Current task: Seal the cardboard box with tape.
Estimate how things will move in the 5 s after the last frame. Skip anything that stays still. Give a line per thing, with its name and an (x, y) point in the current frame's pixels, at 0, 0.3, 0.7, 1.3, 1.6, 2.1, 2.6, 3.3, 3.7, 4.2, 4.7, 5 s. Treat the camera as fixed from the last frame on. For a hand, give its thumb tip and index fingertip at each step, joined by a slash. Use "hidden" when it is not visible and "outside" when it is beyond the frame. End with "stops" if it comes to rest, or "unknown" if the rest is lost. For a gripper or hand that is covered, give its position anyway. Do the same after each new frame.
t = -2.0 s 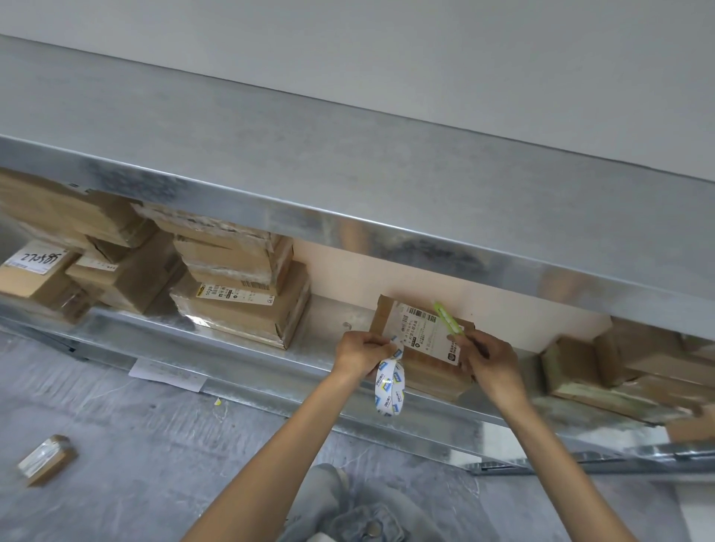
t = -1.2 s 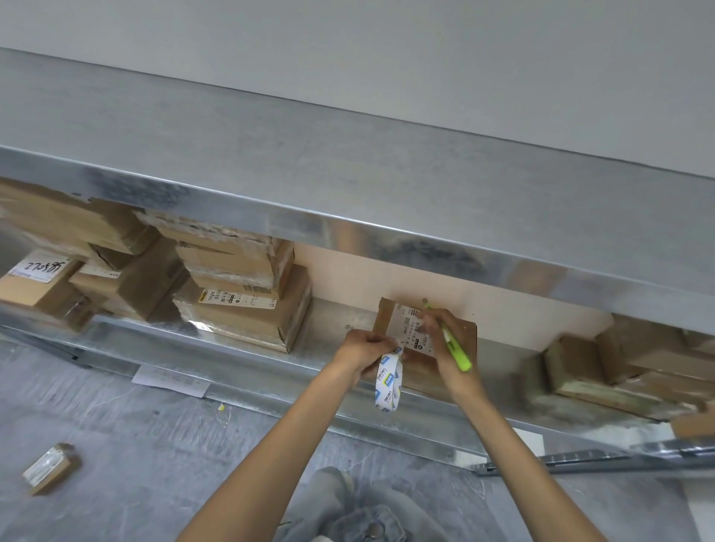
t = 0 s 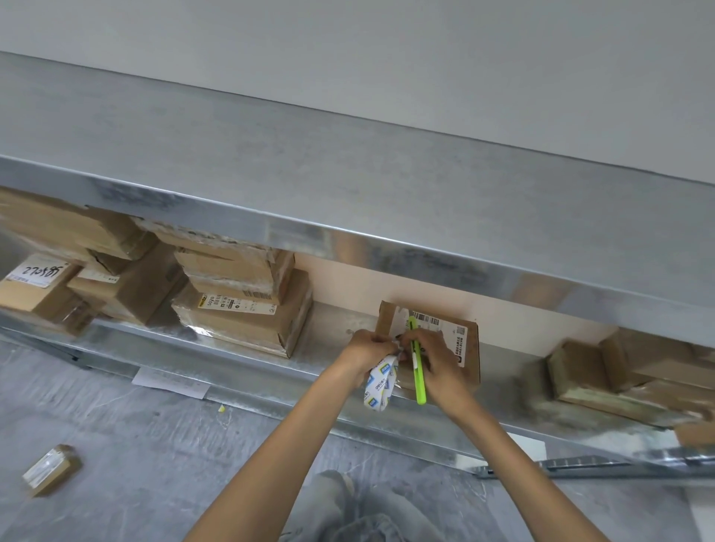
thin tape roll with blue-printed white core: (380, 383) (382, 392) (392, 401) (390, 403) (392, 404) (391, 396) stops
green utility knife: (418, 363) (416, 367) (416, 364) (411, 342) (417, 364) (470, 317) (451, 312) (405, 304) (412, 306) (446, 311) (437, 320) (438, 321)
left hand: (397, 347)/(399, 350) (402, 348)/(405, 355) (407, 352)/(404, 354) (403, 358)/(390, 349) (410, 357)/(391, 347) (393, 359)/(387, 351) (392, 355)/(383, 351) stops
right hand: (404, 355)/(400, 347) (400, 355)/(397, 348) (406, 351)/(397, 347) (411, 342)/(401, 325) (403, 361)/(402, 346) (450, 327)/(442, 334) (441, 316)/(434, 322) (412, 317)/(402, 319) (415, 316)/(407, 317) (419, 311)/(416, 318) (417, 329)/(410, 329) (418, 331)/(408, 331)

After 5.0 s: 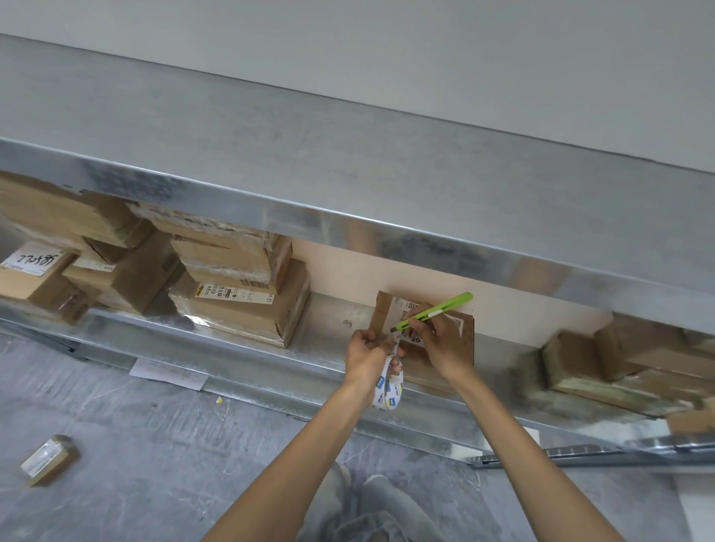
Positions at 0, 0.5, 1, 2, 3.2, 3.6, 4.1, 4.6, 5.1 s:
cardboard box with shipping label and white tape band: (422, 342) (422, 342) (422, 342) (422, 342) (429, 343) (427, 338) (430, 339) (428, 348) (432, 357)
thin tape roll with blue-printed white core: (389, 384) (380, 386) (380, 351) (321, 317) (325, 322) stops
green utility knife: (435, 311) (454, 304) (460, 312) (444, 329) (483, 362) (495, 380) stops
left hand: (389, 343)/(376, 339) (388, 345)/(379, 342) (386, 324)/(390, 288) (337, 342)/(355, 306) (404, 326)/(387, 288) (389, 317)/(382, 291) (390, 322)/(371, 288) (394, 363)/(376, 297) (398, 385)/(384, 326)
right hand: (415, 320)/(405, 321) (429, 309)/(424, 316) (447, 317)/(442, 301) (441, 320)/(423, 327) (477, 361)/(475, 350) (427, 340)/(417, 319) (391, 358)/(398, 293) (383, 412)/(398, 340) (384, 378)/(395, 307)

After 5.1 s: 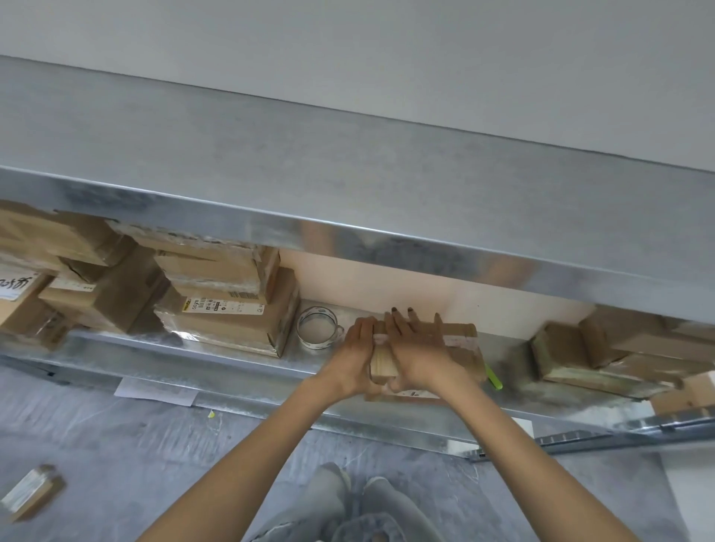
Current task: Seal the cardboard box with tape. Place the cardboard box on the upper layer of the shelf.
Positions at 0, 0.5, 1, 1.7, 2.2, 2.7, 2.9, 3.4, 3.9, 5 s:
cardboard box with shipping label and white tape band: (427, 358) (426, 353) (426, 352) (421, 353) (420, 353) (419, 341) (427, 349) (522, 485) (332, 115) (292, 86)
left hand: (394, 388)/(377, 329) (396, 380)/(369, 304) (390, 392)/(377, 316) (400, 385)/(376, 305) (400, 381)/(369, 305) (395, 361)/(377, 316) (402, 362)/(381, 314) outside/(380, 399) (245, 25)/(223, 45) (243, 234)/(257, 207)
right hand: (380, 381)/(387, 310) (387, 419)/(402, 342) (385, 395)/(384, 333) (385, 362)/(391, 308) (405, 322)/(410, 302) (474, 352)/(478, 338) (496, 356)/(496, 337) outside (429, 144)/(459, 82) (467, 257)/(465, 212)

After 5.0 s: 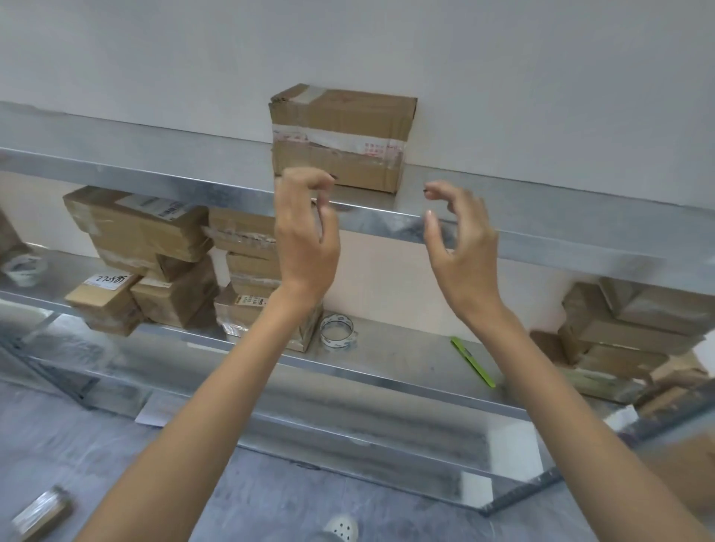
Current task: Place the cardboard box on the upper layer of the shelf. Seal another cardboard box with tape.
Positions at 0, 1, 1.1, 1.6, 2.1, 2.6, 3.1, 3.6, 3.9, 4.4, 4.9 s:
flat plain cardboard box with clear tape: (242, 230) (242, 230) (242, 230) (242, 230) (258, 234) (255, 235) (261, 237) (319, 243) (397, 275) (418, 336) (417, 343)
left hand: (316, 199)/(325, 185) (361, 298)/(377, 288) (354, 300)/(371, 287) (279, 271)/(274, 249) (216, 253)/(191, 223) (218, 240)/(203, 214) (216, 242)/(210, 217) (267, 252)/(273, 239) (333, 288)/(346, 269) (356, 354)/(374, 339) (348, 352)/(364, 343)
right hand: (433, 214)/(430, 191) (431, 308)/(417, 305) (426, 315)/(413, 312) (392, 295)/(377, 291) (332, 269)/(323, 236) (314, 264)/(305, 247) (315, 258)/(310, 244) (377, 263)/(375, 242) (445, 307)/(443, 281) (459, 352)/(465, 353) (464, 361)/(468, 359)

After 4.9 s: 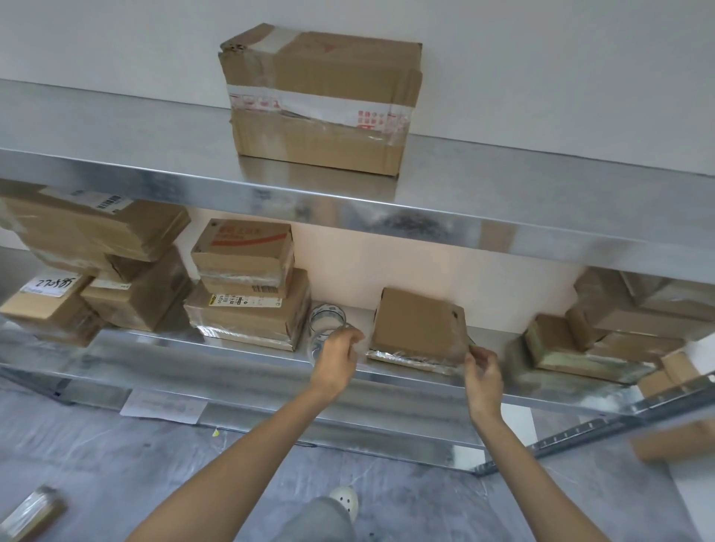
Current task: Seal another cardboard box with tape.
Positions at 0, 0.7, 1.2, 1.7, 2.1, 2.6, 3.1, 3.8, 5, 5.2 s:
clear tape roll: (321, 348) (336, 316) (414, 284) (446, 291) (454, 297) (460, 296) (466, 290) (464, 292) (455, 296) (459, 297)
left hand: (342, 351)/(359, 340) (342, 322)/(333, 327) (413, 306)/(421, 295) (443, 310)/(450, 293) (440, 314)/(455, 291) (441, 284)/(460, 291) (441, 283)/(456, 289) (447, 284)/(464, 287) (416, 278)/(418, 286) (403, 271)/(407, 278)
right hand: (470, 356)/(473, 351) (456, 326)/(448, 311) (421, 281)/(409, 282) (456, 280)/(431, 283) (451, 288)/(432, 291) (442, 309)/(434, 292) (443, 295)/(445, 323) (447, 307)/(434, 317) (451, 293)/(430, 311) (449, 295)/(434, 308)

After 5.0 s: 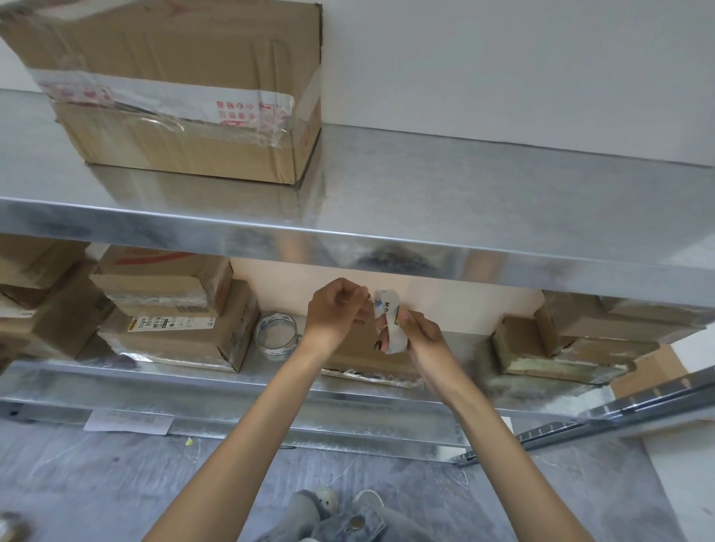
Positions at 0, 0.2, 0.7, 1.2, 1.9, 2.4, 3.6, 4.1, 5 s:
clear tape roll: (390, 322) (391, 327) (396, 332) (394, 327) (381, 323) (400, 325) (384, 312) (383, 309) (384, 305)
left hand: (361, 290)/(363, 300) (346, 283)/(349, 292) (306, 287)/(301, 289) (341, 286)/(347, 276) (364, 285)/(388, 306) (412, 301)/(414, 291) (371, 275)/(392, 285) (370, 272)/(389, 286) (372, 269)/(380, 278)
right hand: (398, 308)/(377, 329) (394, 313)/(377, 328) (417, 308)/(403, 335) (387, 332)/(376, 316) (380, 344)/(367, 330) (409, 299)/(391, 319) (384, 317)/(368, 313) (386, 313)/(367, 312) (391, 304)/(379, 310)

